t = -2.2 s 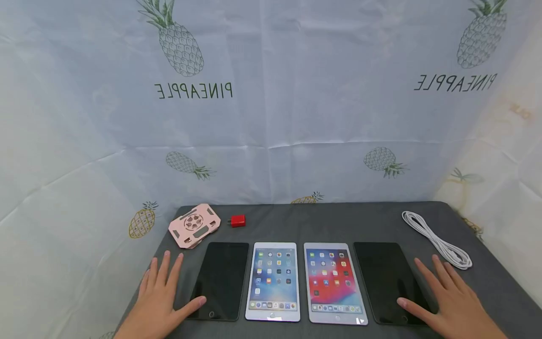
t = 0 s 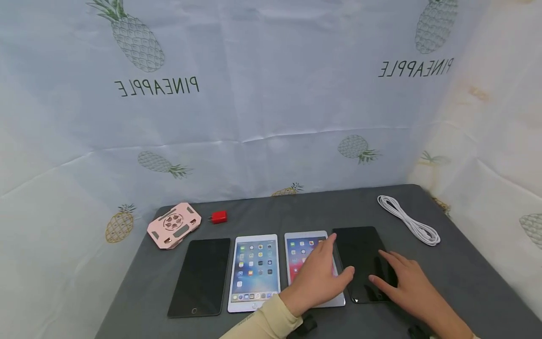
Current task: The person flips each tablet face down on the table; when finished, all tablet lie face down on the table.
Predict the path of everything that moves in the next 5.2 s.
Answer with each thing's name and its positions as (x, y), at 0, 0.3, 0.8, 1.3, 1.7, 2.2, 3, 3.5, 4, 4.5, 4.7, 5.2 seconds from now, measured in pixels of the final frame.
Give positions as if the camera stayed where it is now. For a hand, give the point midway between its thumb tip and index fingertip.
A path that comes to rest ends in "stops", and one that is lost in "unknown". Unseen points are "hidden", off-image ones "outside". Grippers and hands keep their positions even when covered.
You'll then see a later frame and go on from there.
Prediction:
black tablet with gray back: (364, 264) (364, 264) (364, 264) (364, 264) (364, 264) (364, 264) (364, 263) (364, 262) (363, 261) (359, 257) (357, 256) (352, 254)
left hand: (346, 253) (353, 253) (357, 253) (360, 254) (362, 257) (362, 257) (364, 260) (363, 255) (358, 251) (348, 239) (346, 238) (342, 233)
right hand: (377, 267) (377, 267) (377, 266) (375, 266) (375, 266) (375, 266) (374, 266) (373, 264) (370, 264) (364, 263) (361, 263) (355, 260)

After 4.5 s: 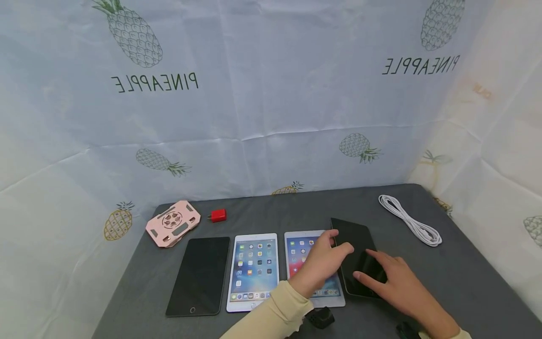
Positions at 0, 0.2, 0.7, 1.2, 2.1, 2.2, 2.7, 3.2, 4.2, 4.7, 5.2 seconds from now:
black tablet with gray back: (360, 258) (358, 257) (353, 255) (348, 254) (343, 254) (343, 254) (344, 253) (345, 254) (346, 255) (350, 255) (353, 256)
right hand: (364, 264) (362, 264) (355, 261) (352, 257) (347, 255) (348, 254) (349, 255) (350, 255) (351, 254) (354, 248) (362, 245)

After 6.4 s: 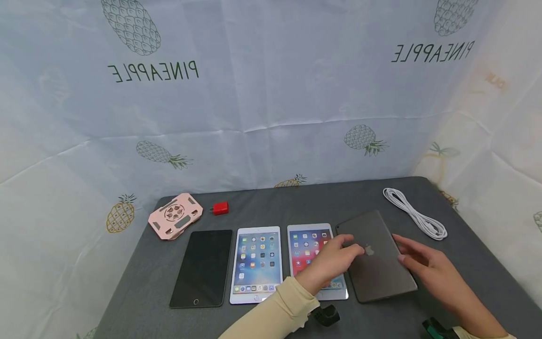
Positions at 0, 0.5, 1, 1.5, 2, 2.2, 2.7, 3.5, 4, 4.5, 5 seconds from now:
left hand: (362, 246) (363, 246) (364, 246) (363, 247) (364, 247) (364, 248) (363, 247) (297, 244) (299, 247) stops
right hand: (399, 247) (399, 251) (396, 254) (394, 253) (393, 252) (392, 252) (391, 252) (325, 243) (320, 247) (318, 250) (317, 251)

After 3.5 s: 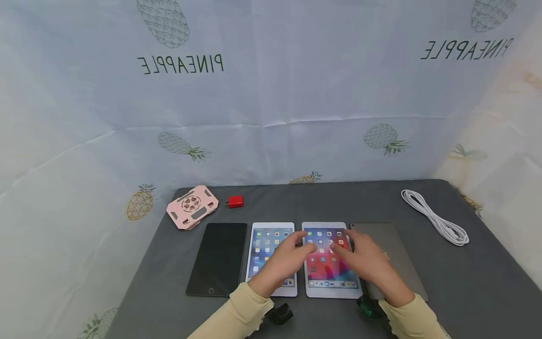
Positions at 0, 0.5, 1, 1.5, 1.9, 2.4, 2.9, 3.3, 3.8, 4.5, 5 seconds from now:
white tablet with red wallpaper and gold back: (329, 259) (329, 259) (329, 259) (329, 259) (329, 259) (329, 259) (328, 259) (328, 258) (323, 257) (318, 255) (314, 253)
left hand: (313, 242) (315, 245) (316, 247) (316, 246) (315, 246) (315, 245) (313, 243) (312, 242) (308, 239) (304, 234) (300, 230)
right hand: (341, 242) (336, 245) (333, 249) (332, 249) (332, 249) (332, 249) (331, 248) (331, 250) (328, 249) (321, 249) (311, 246)

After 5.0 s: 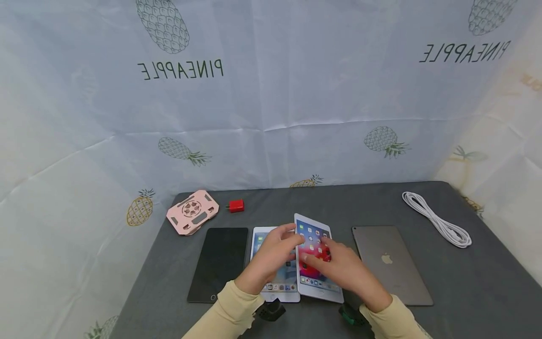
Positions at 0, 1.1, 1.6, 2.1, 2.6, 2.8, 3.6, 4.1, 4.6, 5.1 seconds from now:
left hand: (301, 233) (298, 230) (299, 230) (300, 229) (301, 228) (301, 228) (304, 228) (303, 227) (307, 230) (311, 239)
right hand: (313, 250) (307, 250) (306, 249) (304, 249) (304, 246) (304, 246) (307, 244) (309, 242) (315, 240) (324, 237)

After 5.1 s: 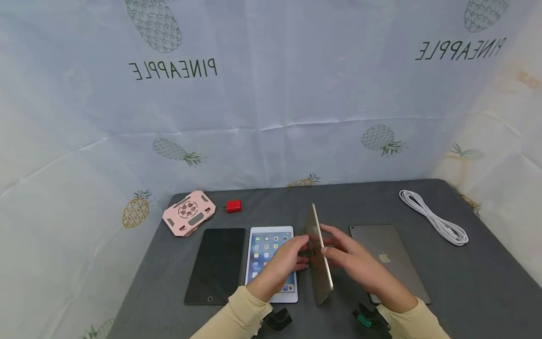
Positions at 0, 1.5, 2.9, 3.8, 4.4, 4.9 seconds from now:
white tablet with red wallpaper and gold back: (318, 254) (331, 262) (326, 263) stops
left hand: (308, 240) (311, 246) (268, 240) (254, 243) stops
right hand: (321, 238) (351, 256) (300, 245) (279, 252) stops

